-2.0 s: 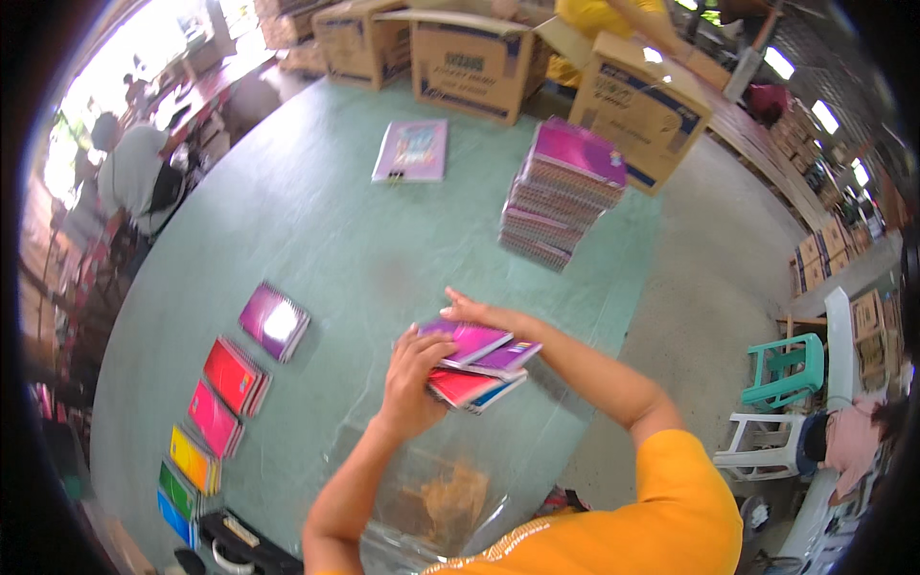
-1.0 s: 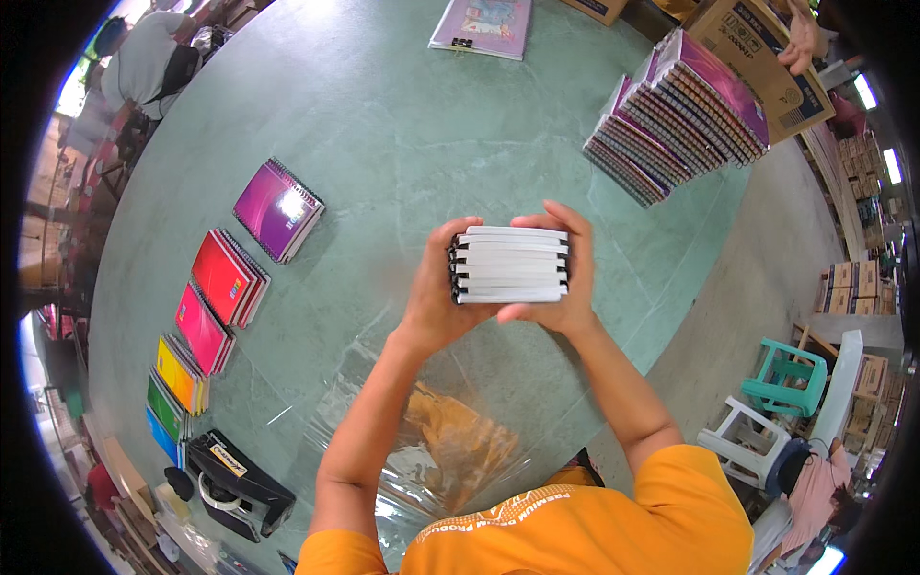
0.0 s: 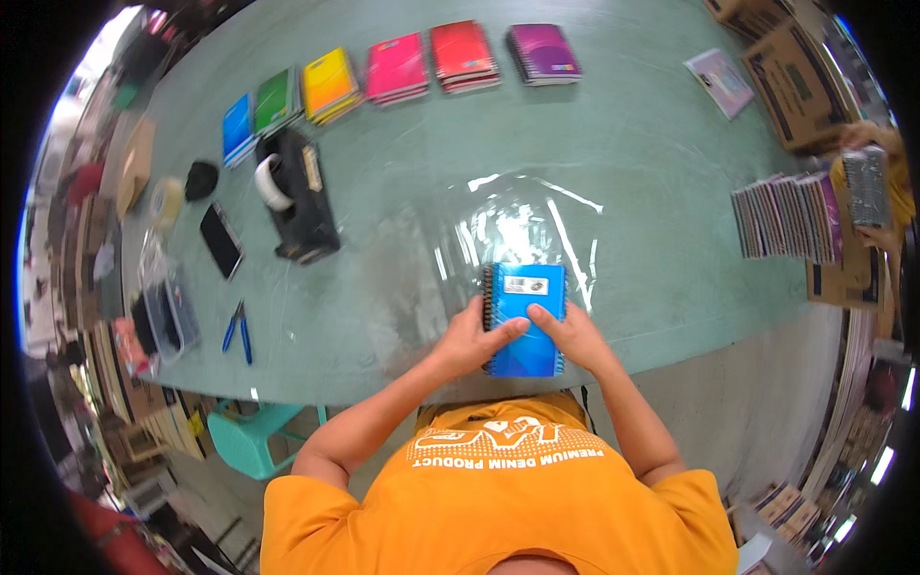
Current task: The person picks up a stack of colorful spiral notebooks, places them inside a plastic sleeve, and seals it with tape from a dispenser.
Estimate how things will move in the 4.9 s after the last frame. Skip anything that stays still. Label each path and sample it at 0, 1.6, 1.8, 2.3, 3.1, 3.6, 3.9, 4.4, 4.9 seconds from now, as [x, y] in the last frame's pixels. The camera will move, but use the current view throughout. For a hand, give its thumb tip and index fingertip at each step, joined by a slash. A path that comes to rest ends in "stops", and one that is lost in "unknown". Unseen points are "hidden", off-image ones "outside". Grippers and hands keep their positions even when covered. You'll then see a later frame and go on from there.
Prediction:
stack of colorful spiral notebooks: [525, 319] [460, 266] [465, 265] [465, 265] [465, 265] [465, 265] [462, 264] [465, 263] [462, 251]
clear plastic wrapping sheet: [517, 244] [517, 244] [521, 256] [525, 238] [526, 249] [518, 257] [518, 253] [517, 255] [498, 254]
left hand: [521, 323]/[499, 302] [433, 255]/[416, 264] [512, 310]/[495, 303] [560, 306]/[551, 309] [542, 306]/[537, 310] [497, 270]/[484, 261] [412, 236]/[405, 235] [428, 228]/[411, 216] [451, 222]/[437, 206]
right hand: [529, 310]/[535, 297] [545, 240]/[552, 213] [569, 301]/[575, 297] [574, 274]/[570, 303] [548, 277]/[556, 282] [585, 195]/[543, 224] [539, 217]/[565, 262] [530, 230]/[559, 250] [456, 282]/[470, 283]

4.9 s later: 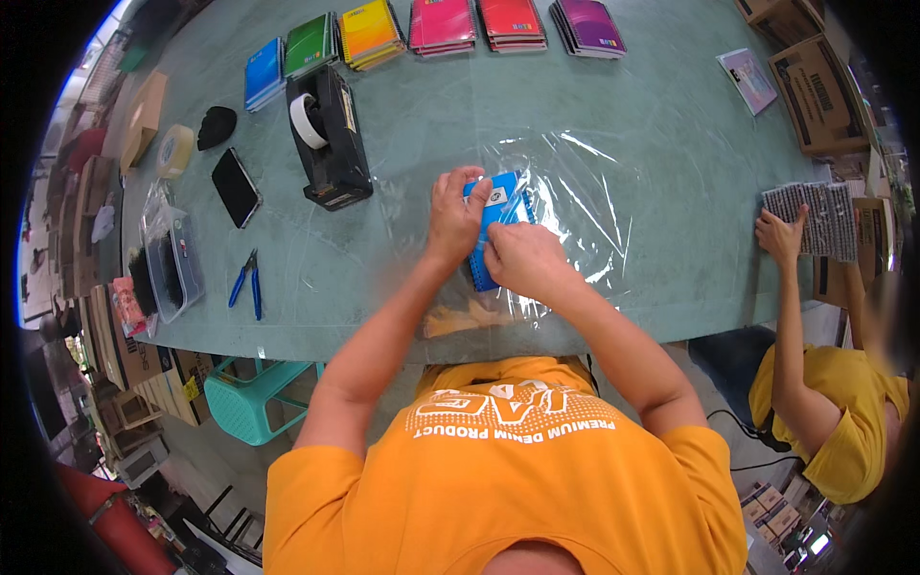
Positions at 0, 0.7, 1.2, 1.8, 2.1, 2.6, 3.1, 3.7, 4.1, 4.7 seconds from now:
stack of colorful spiral notebooks: [502, 216] [498, 227] [493, 234] [494, 222] [503, 228] [497, 217] [493, 234] [501, 239] [502, 229] [510, 204]
clear plastic wrapping sheet: [532, 223] [501, 230] [469, 245] [490, 228] [494, 232] [497, 225] [499, 227] [504, 236] [501, 228] [509, 201]
left hand: [488, 186]/[473, 169] [494, 167]/[507, 145] [430, 219]/[426, 213] [498, 246]/[484, 249] [498, 253]/[481, 253] [510, 252]/[490, 252] [316, 148]/[315, 161] [492, 207]/[466, 204] [485, 231]/[451, 217] [480, 240]/[465, 204]
right hand: [488, 247]/[501, 250] [498, 291]/[489, 257] [501, 259]/[485, 209] [496, 265]/[477, 196] [466, 206]/[447, 158] [520, 246]/[495, 224] [505, 232]/[505, 217] [500, 241]/[490, 161] [516, 215]/[528, 178] [530, 244]/[530, 209]

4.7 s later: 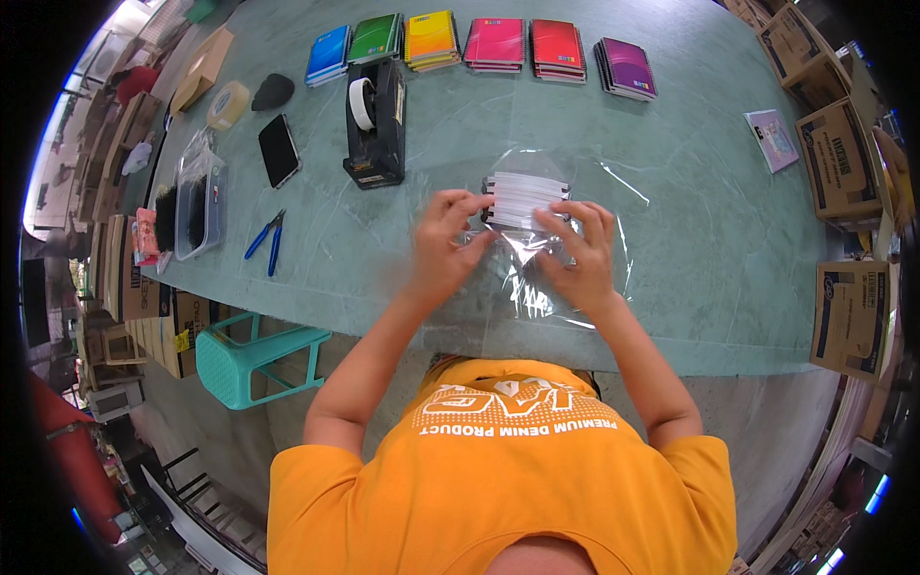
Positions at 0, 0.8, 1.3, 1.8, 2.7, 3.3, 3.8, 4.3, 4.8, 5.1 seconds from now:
stack of colorful spiral notebooks: [526, 203] [525, 205] [518, 204] [522, 206] [524, 196] [537, 208] [531, 222] [541, 216] [530, 213] [530, 229]
clear plastic wrapping sheet: [526, 208] [526, 201] [518, 207] [522, 206] [525, 199] [537, 208] [532, 216] [541, 216] [530, 213] [530, 229]
left hand: [493, 238]/[487, 201] [506, 200]/[510, 178] [495, 251]/[507, 226] [360, 137]/[363, 154] [531, 242]/[516, 258] [531, 212]/[508, 167] [497, 167]/[522, 191] [516, 245]/[529, 208] [495, 209]/[524, 203] [526, 214]/[531, 210]
right hand: [539, 251]/[544, 216] [537, 203]/[533, 183] [526, 240]/[528, 227] [534, 226]/[530, 209] [523, 194]/[516, 136] [542, 231]/[546, 178] [560, 171]/[538, 182] [543, 259]/[563, 225] [548, 254]/[535, 226] [545, 255]/[533, 227]

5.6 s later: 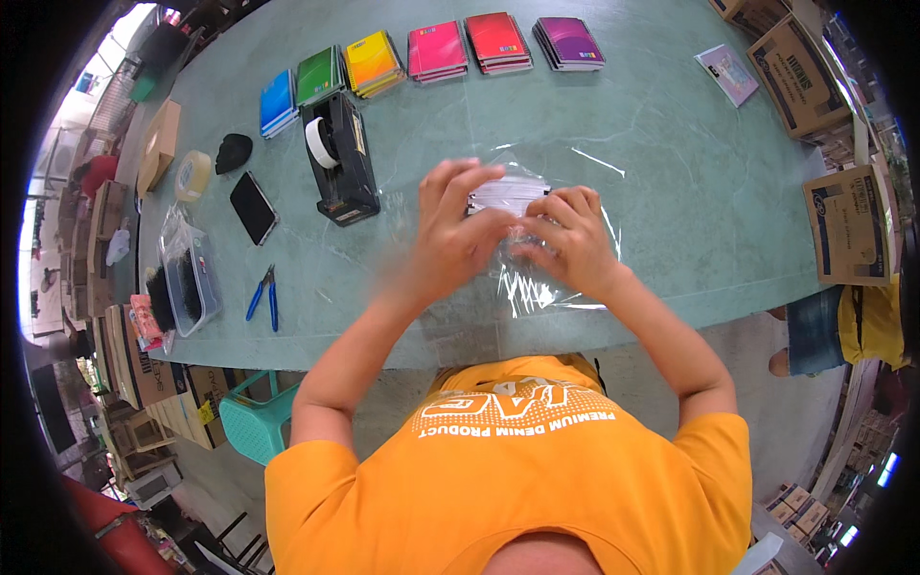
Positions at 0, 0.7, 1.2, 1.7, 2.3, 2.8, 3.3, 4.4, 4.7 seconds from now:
stack of colorful spiral notebooks: [509, 203] [519, 212] [510, 211] [500, 215] [495, 222] [506, 219] [518, 204] [793, 194] [781, 171]
clear plastic wrapping sheet: [509, 203] [519, 206] [510, 211] [500, 215] [495, 222] [506, 219] [518, 204] [793, 194] [781, 171]
left hand: [492, 231]/[499, 216] [506, 208]/[504, 181] [499, 244]/[506, 225] [340, 196]/[330, 198] [325, 222]/[325, 230] [506, 231]/[497, 246] [503, 232]/[475, 189] [415, 120]/[409, 107] [274, 118]/[265, 131]
right hand: [523, 249]/[518, 224] [525, 210]/[525, 187] [538, 245]/[522, 206] [537, 228]/[494, 205] [520, 222]/[492, 200] [519, 242]/[493, 191] [548, 159]/[541, 185] [769, 181]/[777, 157] [731, 163]/[732, 144]

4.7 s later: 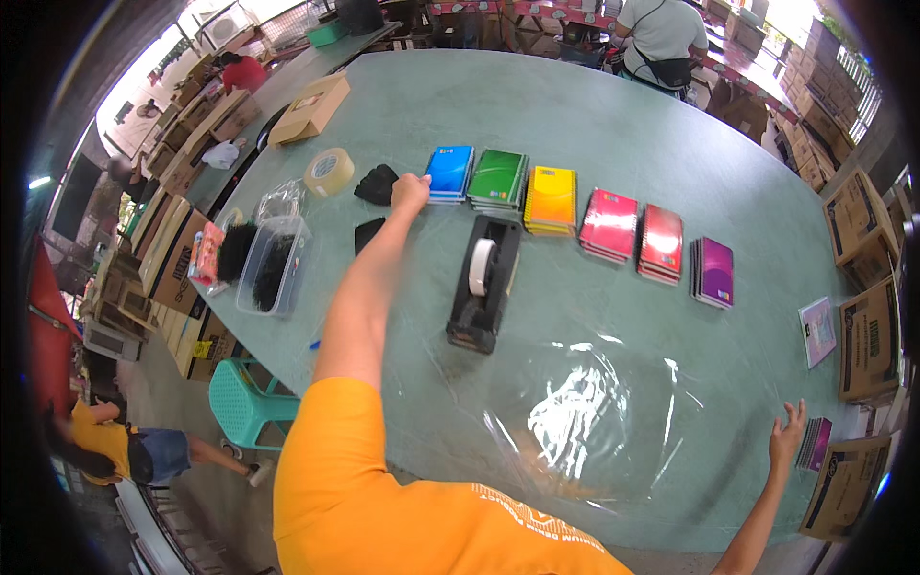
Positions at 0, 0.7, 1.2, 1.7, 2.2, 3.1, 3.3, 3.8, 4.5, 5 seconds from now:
stack of colorful spiral notebooks: hidden [578, 228] [571, 227] [603, 259] [609, 278] [614, 306] [623, 336] [652, 356] [647, 360] [616, 298]
left hand: [435, 180]/[420, 184] [496, 202]/[499, 182] [548, 218]/[550, 214] [514, 195]/[515, 187] [590, 218]/[584, 208] [569, 207]/[579, 204] [597, 255]/[611, 250] [648, 286]/[662, 288] [630, 273]/[649, 284] [493, 166]/[472, 153]
right hand: [779, 423]/[788, 406] [592, 203]/[587, 209] [583, 212]/[576, 214] [616, 245]/[611, 243] [615, 267]/[610, 259] [642, 285]/[622, 285] [642, 311]/[625, 303] [672, 342]/[657, 330] [675, 346]/[650, 338] [640, 294]/[624, 280]

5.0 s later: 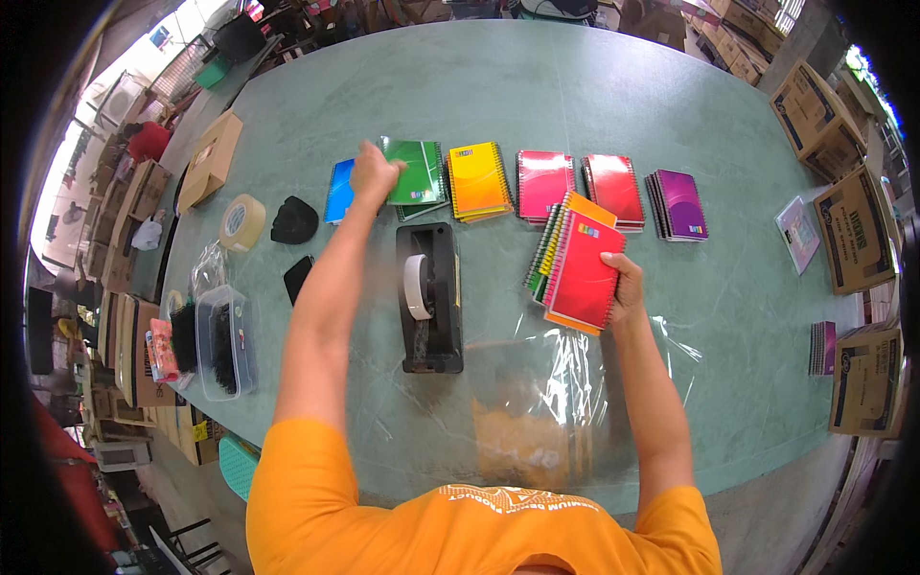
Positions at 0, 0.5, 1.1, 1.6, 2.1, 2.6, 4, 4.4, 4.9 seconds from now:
stack of colorful spiral notebooks: [578, 266] [557, 260] [649, 333] [703, 382] [630, 426] [594, 430] [571, 402] [569, 399] [574, 410]
left hand: [401, 161]/[373, 154] [489, 209]/[480, 195] [682, 288]/[680, 284] [682, 329]/[704, 322] [607, 443]/[594, 392] [585, 436]/[555, 394] [570, 446]/[537, 389] [542, 438]/[523, 387] [631, 451]/[627, 441]
right hand: [602, 256]/[580, 243] [577, 244]/[564, 242] [680, 307]/[655, 293] [734, 361]/[706, 351] [660, 450]/[638, 370] [582, 470]/[610, 392] [572, 401]/[600, 406] [571, 396]/[601, 407] [632, 353]/[646, 375]

